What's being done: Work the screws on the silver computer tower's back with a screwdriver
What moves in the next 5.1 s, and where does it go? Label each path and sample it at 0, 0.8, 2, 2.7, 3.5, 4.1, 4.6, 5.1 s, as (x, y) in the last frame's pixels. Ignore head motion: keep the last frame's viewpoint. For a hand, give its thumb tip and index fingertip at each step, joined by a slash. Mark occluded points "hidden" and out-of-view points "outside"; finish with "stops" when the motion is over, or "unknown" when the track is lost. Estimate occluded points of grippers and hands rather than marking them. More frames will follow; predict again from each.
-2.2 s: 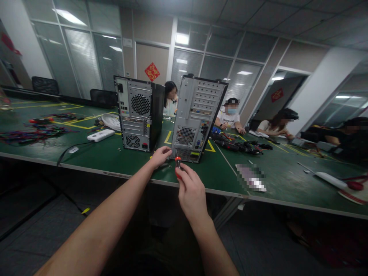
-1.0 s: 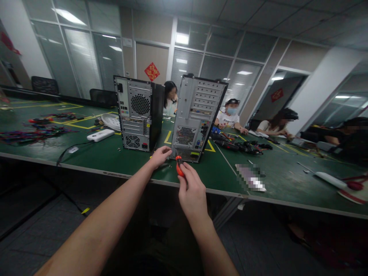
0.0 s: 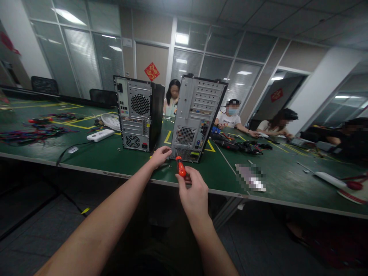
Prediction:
right hand: (180, 175)/(181, 168) (178, 175)/(180, 169) (183, 178)/(173, 168) (182, 176)/(174, 167) (182, 177)/(174, 167) (180, 176)/(179, 167) (183, 177)/(175, 166) (182, 176)/(176, 167)

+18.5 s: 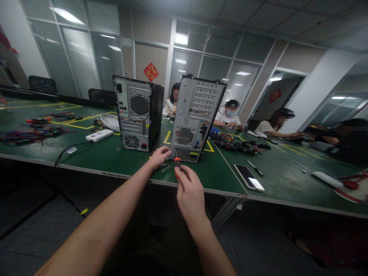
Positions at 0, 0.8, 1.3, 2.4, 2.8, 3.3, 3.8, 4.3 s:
right hand: (182, 178)/(174, 168) (181, 178)/(174, 168) (181, 177)/(176, 168) (179, 178)/(174, 169) (176, 178)/(174, 170) (174, 178)/(175, 171) (179, 179)/(170, 170) (180, 177)/(173, 168)

